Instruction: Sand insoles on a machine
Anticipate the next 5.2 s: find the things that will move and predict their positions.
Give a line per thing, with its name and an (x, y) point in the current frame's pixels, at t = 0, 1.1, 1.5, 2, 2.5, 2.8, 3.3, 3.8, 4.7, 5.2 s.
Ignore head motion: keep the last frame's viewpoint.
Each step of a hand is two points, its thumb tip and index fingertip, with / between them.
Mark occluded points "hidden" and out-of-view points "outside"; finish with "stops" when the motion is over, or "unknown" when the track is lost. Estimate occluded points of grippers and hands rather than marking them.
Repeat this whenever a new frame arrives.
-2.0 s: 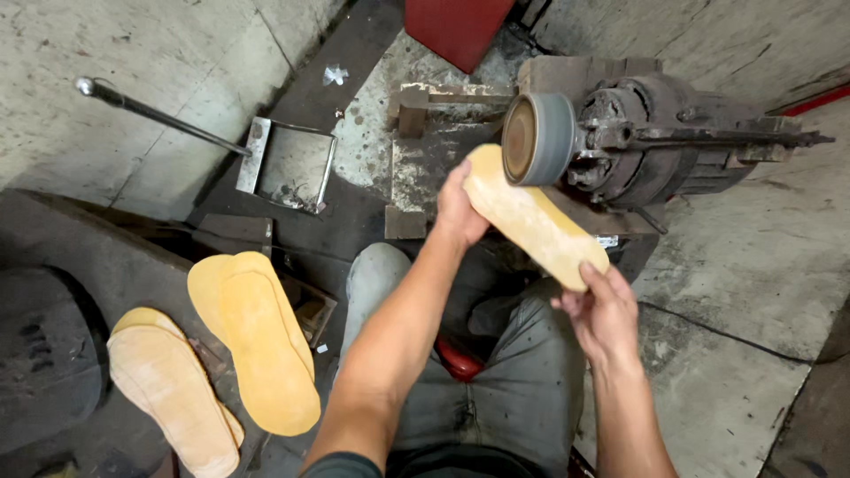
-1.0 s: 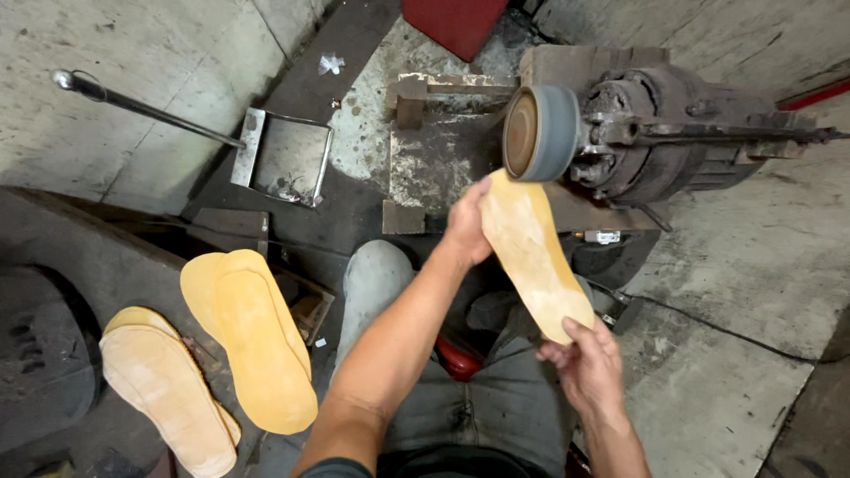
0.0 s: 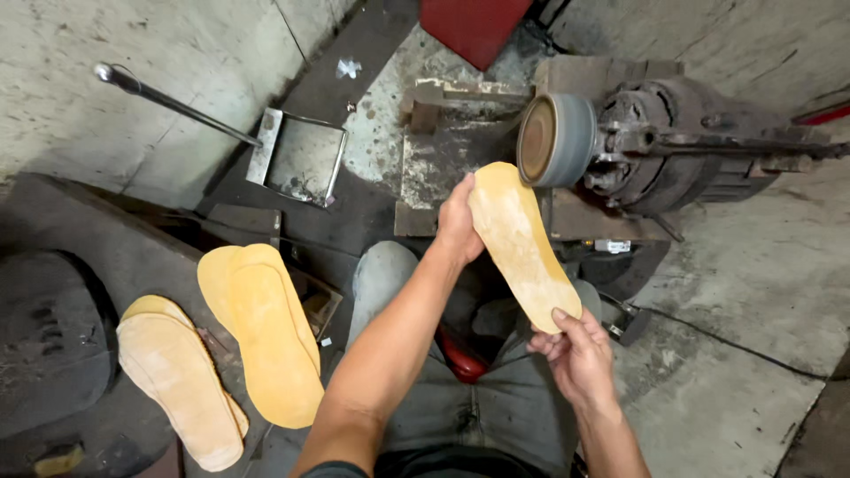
yellow insole: (523, 248) (542, 240) (534, 226) (535, 213) (534, 279) (499, 280) (463, 196) (465, 193) (474, 174) (473, 175)
left hand: (472, 177)/(496, 181) (500, 165)/(525, 173) (496, 162)/(503, 163) (475, 171)/(482, 156) (514, 211)/(520, 214) (509, 212)/(502, 179) (476, 197)/(484, 195) (479, 199)/(476, 192) (489, 178)/(493, 164) (483, 177)/(492, 168)
right hand: (555, 314)/(550, 302) (560, 305)/(556, 289) (562, 290)/(560, 281) (595, 252)/(594, 248) (574, 334)/(568, 322) (541, 237)/(538, 223) (512, 196)/(516, 183) (515, 210)/(521, 196) (527, 205)/(536, 192) (523, 208)/(531, 191)

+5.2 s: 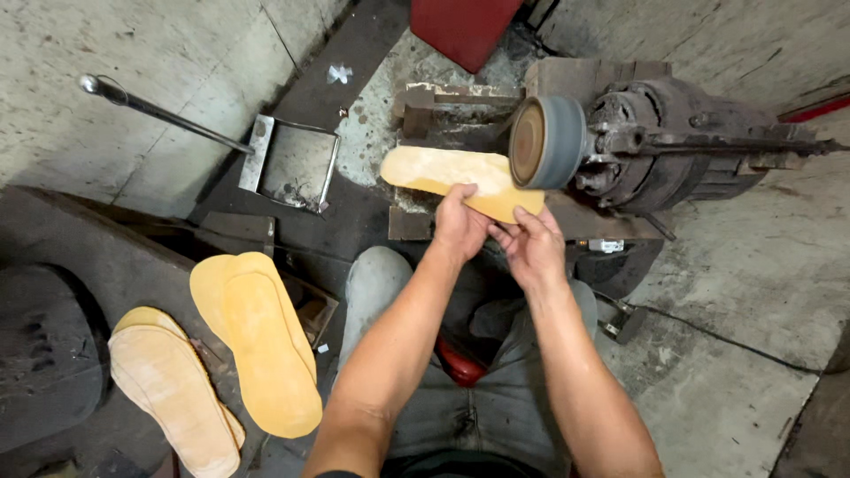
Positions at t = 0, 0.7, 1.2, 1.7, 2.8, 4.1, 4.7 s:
yellow insole: (464, 178) (456, 182) (482, 192) (474, 177) (488, 150) (516, 175) (521, 186)
left hand: (474, 180)/(483, 170) (471, 186)/(480, 175) (494, 204)/(504, 192) (483, 188)/(490, 174) (460, 140)/(499, 137) (480, 157)/(523, 159) (489, 169)/(517, 164)
right hand: (514, 210)/(522, 193) (511, 199)/(516, 185) (525, 237)/(538, 222) (524, 222)/(528, 203) (522, 194)/(524, 187) (541, 225)/(548, 209) (547, 243)/(554, 231)

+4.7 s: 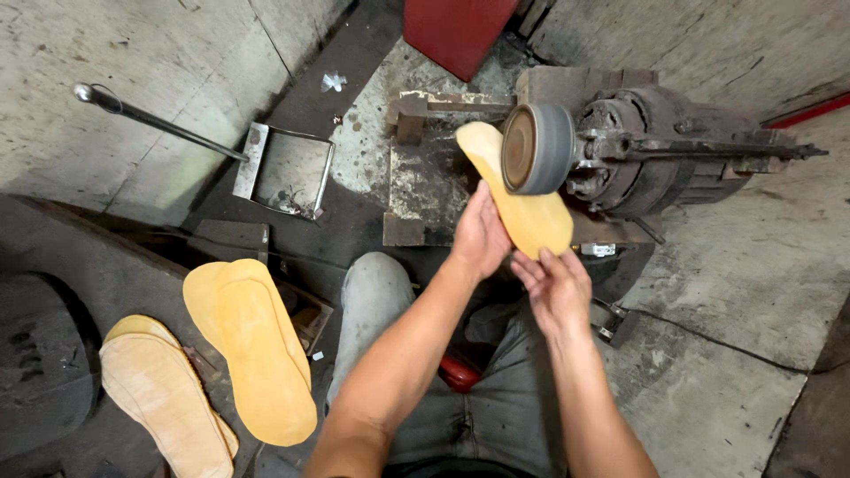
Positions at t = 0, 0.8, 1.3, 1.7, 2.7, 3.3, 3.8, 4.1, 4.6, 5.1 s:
yellow insole: (515, 194) (505, 204) (486, 196) (483, 197) (507, 219) (521, 226) (526, 216) (543, 239) (540, 234) (532, 253)
left hand: (484, 178)/(511, 173) (505, 211)/(501, 196) (479, 190)/(481, 180) (474, 191)/(481, 182) (497, 198)/(504, 194) (476, 173)/(491, 174) (459, 154)/(501, 149) (477, 167)/(522, 169) (471, 161)/(514, 163) (464, 174)/(508, 172)
right hand: (542, 251)/(548, 238) (541, 251)/(544, 241) (530, 226)/(535, 210) (539, 225)/(543, 215) (539, 246)/(541, 236) (554, 253)/(558, 239) (549, 252)/(550, 245) (564, 280)/(565, 273) (557, 277)/(559, 272) (549, 297)/(550, 289)

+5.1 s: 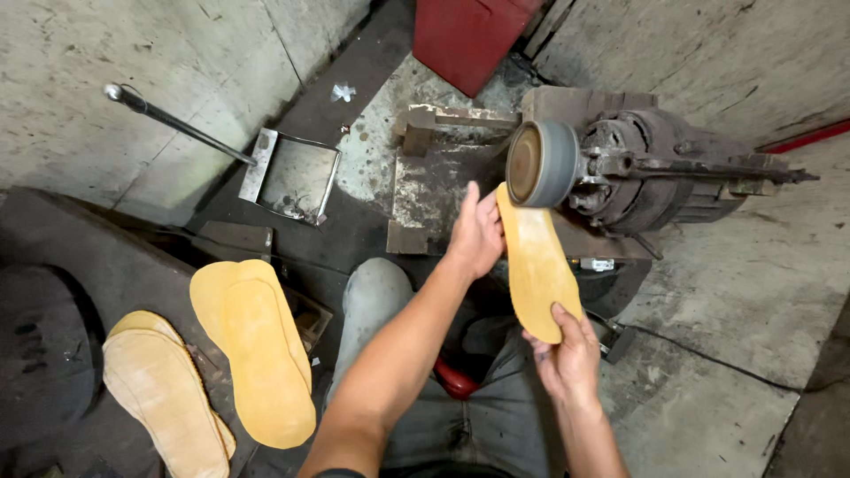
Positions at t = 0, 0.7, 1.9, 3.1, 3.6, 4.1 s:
yellow insole: (537, 263) (535, 259) (536, 275) (547, 276) (538, 276) (546, 248)
left hand: (472, 185)/(514, 185) (484, 182)/(515, 181) (494, 218)/(501, 200) (507, 217)/(519, 210) (494, 214)/(509, 209) (481, 184)/(523, 183)
right hand: (552, 307)/(553, 299) (553, 301)/(553, 292) (563, 314)/(564, 305) (568, 322)/(567, 310) (561, 323)/(564, 314) (561, 291)/(565, 285)

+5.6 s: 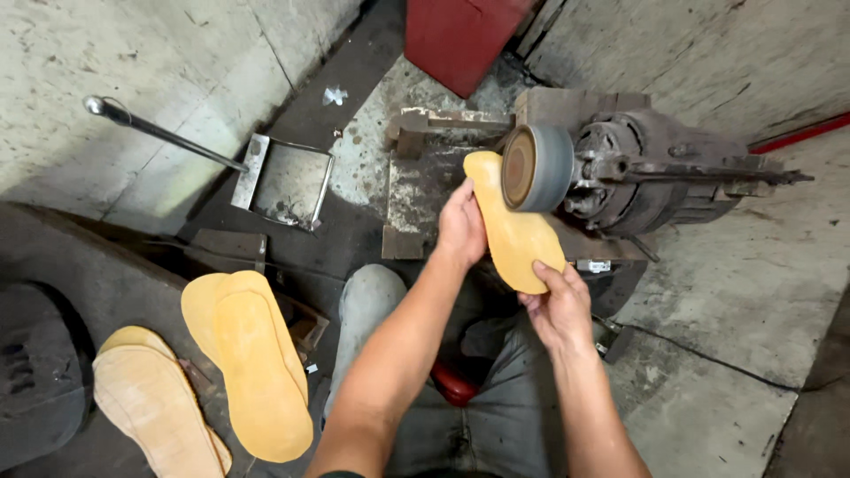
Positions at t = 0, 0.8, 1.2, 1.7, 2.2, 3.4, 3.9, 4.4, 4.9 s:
yellow insole: (511, 223) (491, 203) (534, 242) (498, 311) (277, 351) (259, 368) stops
pale beige insole: (158, 417) (158, 417) (158, 417) (158, 417) (158, 417) (464, 254) (465, 181) (478, 197) (488, 206)
left hand: (475, 177)/(492, 169) (475, 185)/(470, 173) (491, 189)/(501, 184) (482, 313)/(474, 288) (251, 387)/(221, 347) (468, 249)/(451, 235) (465, 175)/(470, 180) (476, 196)/(487, 194) (489, 202)/(503, 195)
right hand: (537, 263)/(541, 254) (528, 235)/(531, 223) (563, 285)/(568, 268) (515, 375)/(514, 351) (403, 394)/(395, 384) (482, 304)/(490, 286) (498, 210)/(503, 207) (517, 232)/(524, 227) (535, 242)/(540, 235)

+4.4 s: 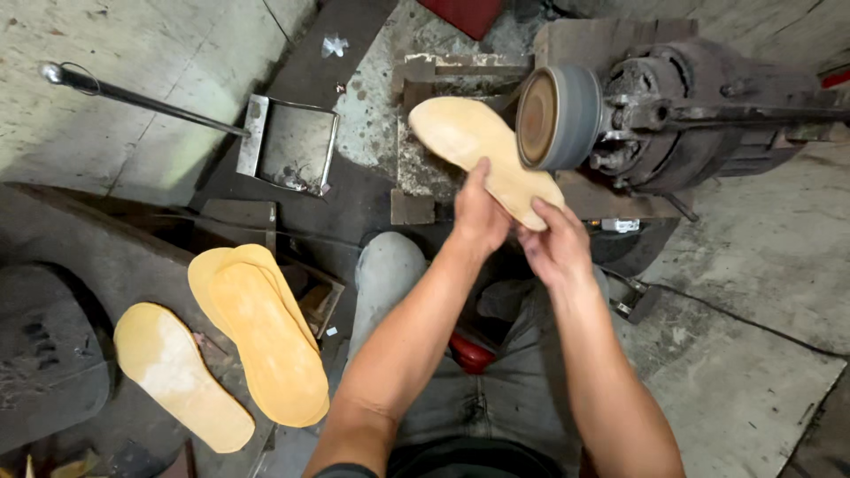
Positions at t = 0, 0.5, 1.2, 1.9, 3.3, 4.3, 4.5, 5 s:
pale beige insole: (487, 159) (498, 170) (505, 175) (501, 168) (507, 174) (536, 230) (522, 203) (537, 226)
left hand: (485, 159)/(498, 155) (499, 165)/(515, 156) (500, 169)/(514, 163) (481, 147)/(501, 144) (455, 141)/(480, 132) (489, 161)/(507, 157) (466, 145)/(480, 138) (488, 155)/(503, 151)
right hand: (530, 198)/(538, 192) (550, 209)/(556, 201) (547, 222)/(555, 209) (551, 213)/(552, 203) (572, 216)/(572, 204) (574, 279)/(575, 260) (564, 243)/(561, 227) (570, 274)/(571, 258)

